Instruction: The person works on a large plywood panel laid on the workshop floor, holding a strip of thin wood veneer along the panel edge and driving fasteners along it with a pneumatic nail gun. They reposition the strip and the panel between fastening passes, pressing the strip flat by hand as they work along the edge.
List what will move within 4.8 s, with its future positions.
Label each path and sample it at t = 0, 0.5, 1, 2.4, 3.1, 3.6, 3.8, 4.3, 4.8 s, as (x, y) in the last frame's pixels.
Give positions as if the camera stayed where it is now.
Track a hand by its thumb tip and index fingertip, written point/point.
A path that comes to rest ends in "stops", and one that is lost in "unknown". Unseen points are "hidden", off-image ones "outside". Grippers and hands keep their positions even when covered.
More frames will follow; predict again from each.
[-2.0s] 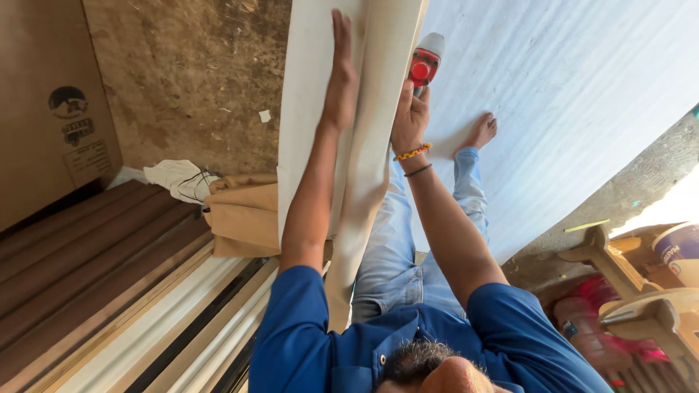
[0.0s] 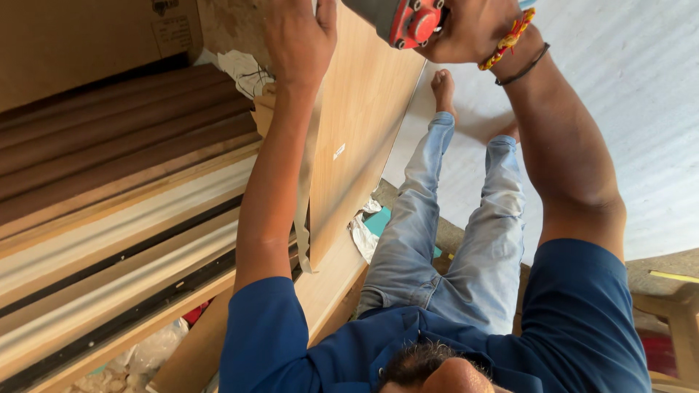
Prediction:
grey and red pneumatic nail gun: (399, 17) (415, 18) (446, 6) (490, 8) (461, 9) (448, 24) (472, 35) (393, 50) (388, 48)
plywood panel with cream covering: (355, 120) (354, 123) hidden (397, 103) (360, 142) (359, 125) (360, 122) (356, 138) (356, 138)
right hand: (425, 29)/(432, 5) (423, 35)/(425, 9) (411, 49)/(417, 50) (464, 19)/(436, 44) (435, 22)/(412, 30) (432, 62)/(429, 42) (472, 68)/(460, 44) (428, 81)/(417, 32) (424, 71)/(415, 32)

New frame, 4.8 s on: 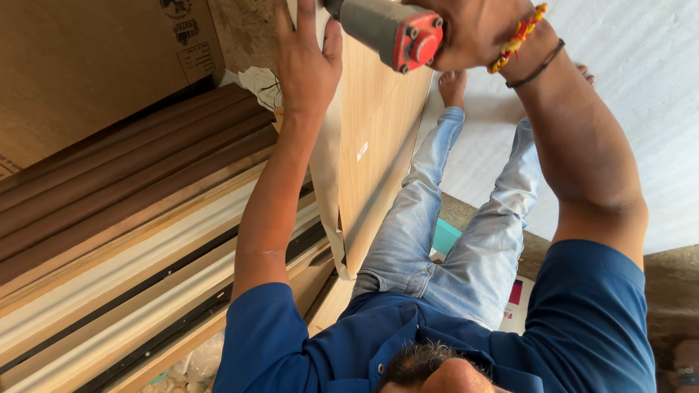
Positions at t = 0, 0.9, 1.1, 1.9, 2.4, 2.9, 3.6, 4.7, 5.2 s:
grey and red pneumatic nail gun: (391, 31) (397, 50) (438, 17) outside outside (456, 12) (446, 17) (450, 51) (416, 55)
plywood panel with cream covering: (369, 131) (372, 138) (374, 128) (398, 135) (434, 74) (398, 132) (396, 115) (367, 121) (364, 140)
thin blue air hose: hidden (548, 10) (557, 47) hidden hidden hidden hidden (600, 94) hidden
left hand: (335, 20)/outside (343, 27)/outside (355, 12)/outside outside outside (389, 48)/outside (376, 17)/outside (315, 44)/(288, 7) (321, 48)/(296, 11)
right hand: (433, 50)/(417, 9) (438, 67)/(422, 29) (430, 36)/(455, 5) (402, 16)/(417, 19) (437, 24)/(424, 48) (431, 40)/(419, 41) (424, 42)/(409, 52) (461, 74)/(470, 51) unknown

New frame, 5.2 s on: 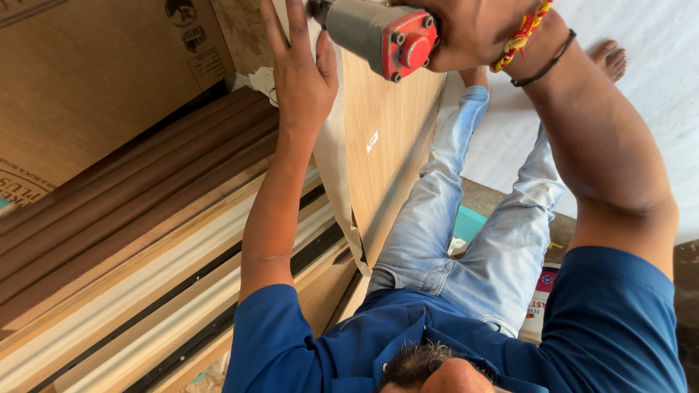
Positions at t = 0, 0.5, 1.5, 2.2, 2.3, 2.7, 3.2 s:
grey and red pneumatic nail gun: (427, 30) (387, 39) hidden (524, 86) (517, 79) outside hidden
plywood panel with cream covering: (377, 131) (376, 132) (378, 109) (421, 40) (421, 40) (507, 47) (508, 80)
thin blue air hose: hidden hidden hidden outside outside (519, 125) hidden
left hand: (321, 35)/outside (327, 36)/outside (339, 27)/outside (348, 60)/(360, 43) (361, 72)/(372, 60) (411, 184)/(413, 184) (424, 241)/(422, 242)

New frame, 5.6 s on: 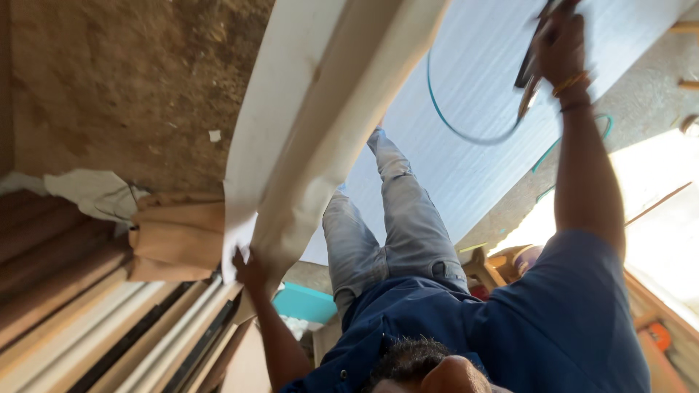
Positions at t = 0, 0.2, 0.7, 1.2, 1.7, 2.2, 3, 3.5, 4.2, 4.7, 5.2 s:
grey and red pneumatic nail gun: (541, 44) (475, 113) (387, 181) (400, 131) (415, 162) (426, 133) (420, 130) (417, 118) (450, 149) (476, 133) (439, 134)
plywood panel with cream covering: (344, 115) (340, 129) (454, 19) (495, 17) (465, 85) (527, 115) (605, 150) (605, 150) (491, 98) (415, 90) (576, 262)
thin blue air hose: (453, 129) (495, 102) (634, 301) outside (692, 257) outside outside outside outside outside outside
left hand: (278, 239)/(236, 234) (335, 191)/(306, 162) (306, 169)/(293, 127) (295, 171)/(280, 126) (328, 188)/(326, 161) (391, 133)/(378, 108) (455, 156)/(430, 105) (427, 151)/(408, 101) (408, 153)/(398, 134) (330, 169)/(318, 164) (490, 282)/(506, 266)
right hand: (540, 12)/(543, 12) (476, 146)/(461, 142) (397, 237)/(394, 238) (428, 211)/(415, 209) (447, 219)/(430, 216) (453, 195)/(456, 179) (452, 207)/(476, 176) (537, 185)/(534, 176) (571, 165)/(553, 171) (558, 163)/(541, 167) (525, 151)/(505, 162)

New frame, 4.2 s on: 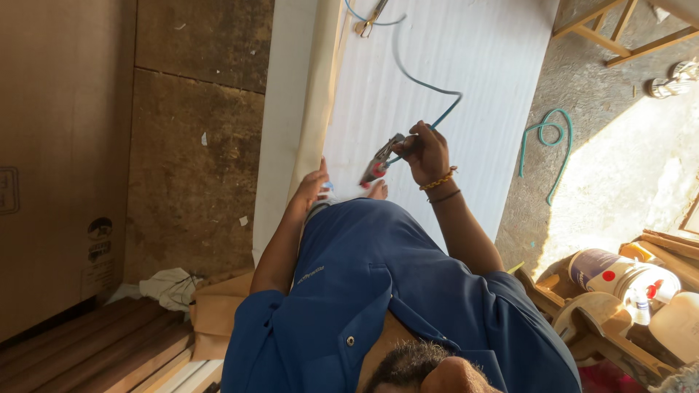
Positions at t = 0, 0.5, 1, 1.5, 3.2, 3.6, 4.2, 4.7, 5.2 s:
grey and red pneumatic nail gun: (381, 160) (405, 148) (386, 162) (386, 169) (380, 144) (398, 136) stops
plywood panel with cream covering: (318, 98) (314, 122) (320, 129) stops
thin blue air hose: (426, 85) (439, 64) (438, 85) (445, 105) (463, 96) (459, 78) stops
left hand: (335, 164)/(333, 159) (297, 196)/(293, 199) (347, 186)/(351, 172) outside (282, 293)/(285, 292) (288, 275)/(298, 271) (328, 275)/(337, 283) (332, 277)/(339, 285) (319, 297)/(323, 306)
right hand: (422, 124)/(413, 132) (436, 133)/(429, 141) (422, 138)/(415, 151) (416, 155)/(405, 167) (427, 117)/(424, 121) (416, 215)/(413, 228) (424, 247)/(418, 262) (440, 269)/(431, 282) (435, 277)/(424, 287)

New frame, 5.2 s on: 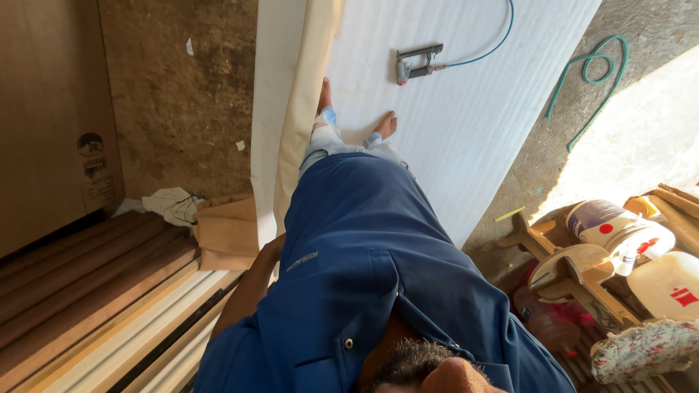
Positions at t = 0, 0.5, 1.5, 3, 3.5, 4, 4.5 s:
plywood panel with cream covering: (306, 98) (306, 98) (306, 98) outside outside outside outside
left hand: (315, 235)/(319, 243) (295, 207)/(296, 214) (316, 108)/(314, 93) unknown
right hand: (432, 226)/(420, 233) (428, 210)/(413, 216) (406, 184)/(408, 182) outside (367, 10)/(354, 10) (360, 4)/(345, 5) (353, 8)/(339, 15)

